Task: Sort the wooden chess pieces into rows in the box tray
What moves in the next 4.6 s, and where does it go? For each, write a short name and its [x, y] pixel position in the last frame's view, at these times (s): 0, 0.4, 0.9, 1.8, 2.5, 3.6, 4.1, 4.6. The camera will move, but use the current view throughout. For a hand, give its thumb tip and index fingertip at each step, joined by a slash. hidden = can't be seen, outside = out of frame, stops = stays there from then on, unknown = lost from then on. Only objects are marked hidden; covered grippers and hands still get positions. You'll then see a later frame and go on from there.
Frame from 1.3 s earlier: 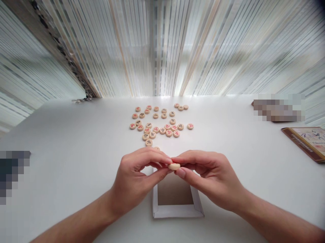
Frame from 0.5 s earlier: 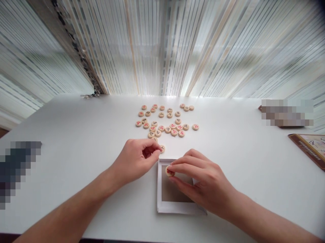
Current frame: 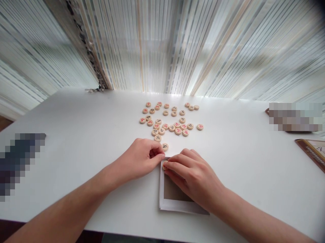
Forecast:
wooden chess piece with dark character: [197, 107] [197, 107] [197, 107] [197, 107] [195, 108] [193, 116] [191, 118] [191, 118]
left hand: [163, 156]/[162, 163] [164, 156]/[163, 164] [163, 156]/[162, 164] [163, 140]/[158, 150] [144, 121]/[142, 128] [145, 121]/[144, 127] [150, 110]/[149, 108] [163, 112]/[159, 112]
right hand: [167, 168]/[164, 168] [170, 165]/[163, 165] [168, 165]/[164, 167] [185, 156]/[177, 154] [197, 107]/[193, 103] [194, 111]/[193, 116] [193, 110]/[194, 115] [189, 108]/[190, 113]

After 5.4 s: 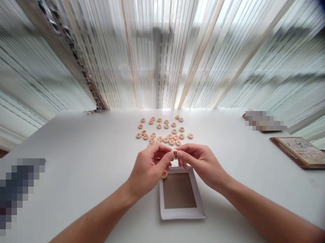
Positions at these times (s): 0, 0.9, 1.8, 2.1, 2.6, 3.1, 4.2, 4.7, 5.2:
wooden chess piece with black 将 character: [175, 154] [176, 157] [175, 155] [176, 155] [175, 155] [177, 156] [178, 158] [180, 159] [177, 158]
left hand: [177, 153]/[175, 156] [179, 158]/[176, 157] [176, 155]/[176, 149] [176, 157]/[174, 147] [177, 156]/[178, 148] [181, 160]/[178, 150] [183, 162]/[179, 154] [185, 173]/[182, 156] [183, 170]/[180, 156]
right hand: [174, 155]/[172, 156] [174, 162]/[173, 155] [177, 155]/[170, 152] [178, 154]/[172, 150] [178, 154]/[171, 148] [178, 169]/[175, 152] [175, 168]/[174, 154] [176, 166]/[178, 159] [177, 162]/[173, 151]

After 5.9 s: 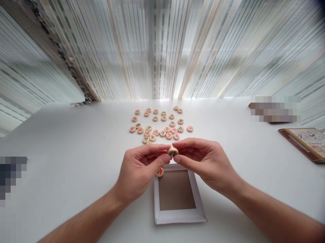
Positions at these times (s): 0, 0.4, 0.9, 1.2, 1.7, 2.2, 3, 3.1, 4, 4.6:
wooden chess piece with black 将 character: [173, 152] [173, 151] [172, 150] [172, 150] [172, 152] [172, 153] [175, 158] [175, 157] [174, 157] [171, 154]
left hand: [176, 159]/[172, 148] [171, 157]/[171, 149] [173, 156]/[171, 145] [173, 155]/[171, 144] [173, 158]/[174, 149] [173, 159]/[173, 146] [175, 165]/[179, 153] [174, 163]/[177, 150] [174, 163]/[176, 151] [173, 154]/[173, 148]
right hand: [171, 163]/[172, 146] [175, 156]/[173, 148] [174, 158]/[171, 145] [174, 159]/[170, 143] [172, 164]/[167, 148] [172, 156]/[177, 168] [172, 154]/[179, 169] [175, 151]/[178, 167] [171, 170]/[169, 163] [177, 158]/[171, 157]

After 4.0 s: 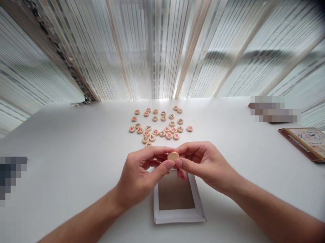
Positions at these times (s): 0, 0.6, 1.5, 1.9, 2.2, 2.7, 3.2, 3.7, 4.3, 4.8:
wooden chess piece with black 将 character: [173, 157] [171, 154] [167, 169] [160, 173] stops
left hand: [173, 163]/[176, 151] [173, 154]/[172, 148] [156, 140]/[159, 147] [158, 143]/[163, 151] stops
right hand: [170, 170]/[168, 163] [177, 158]/[170, 157] [170, 172]/[163, 170] [165, 175]/[158, 174] [163, 174]/[157, 173] stops

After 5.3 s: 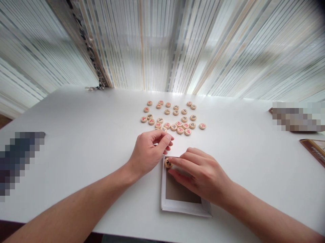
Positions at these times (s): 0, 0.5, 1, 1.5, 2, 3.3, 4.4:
wooden chess piece with red 士 character: [149, 103] [149, 103] [149, 103] [149, 103] [149, 103] [149, 103] [160, 116]
left hand: [171, 135]/[174, 143] [156, 119]/[159, 125] [151, 118]/[154, 123] [154, 121]/[155, 125] [154, 121]/[156, 123] [145, 120]/[150, 120] [158, 119]/[161, 127]
right hand: [173, 167]/[170, 165] [205, 128]/[205, 138] [214, 120]/[208, 129] [211, 121]/[208, 131] [211, 122]/[209, 133] [173, 114]/[172, 117] [161, 119]/[161, 116]

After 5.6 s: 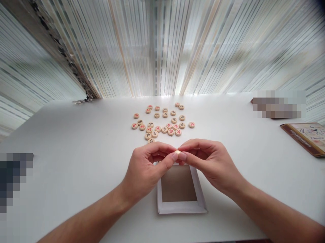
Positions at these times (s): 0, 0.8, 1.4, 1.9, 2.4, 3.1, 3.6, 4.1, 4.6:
wooden chess piece with red 士 character: [178, 153] [177, 151] [183, 156] [179, 153] [184, 156] [181, 154] [179, 151] [179, 151] [178, 153]
left hand: [181, 155]/[180, 155] [177, 150]/[177, 143] [182, 164]/[189, 151] [181, 159]/[180, 148] [184, 163]/[187, 152] [185, 162]/[182, 152] [185, 160]/[179, 149] [180, 158]/[177, 148] [181, 161]/[182, 146]
right hand: [177, 164]/[179, 155] [179, 157]/[175, 142] [175, 168]/[181, 155] [180, 155]/[176, 149] [178, 168]/[183, 156] [181, 162]/[178, 153] [179, 164]/[177, 151] [180, 163]/[179, 147] [179, 158]/[173, 144]

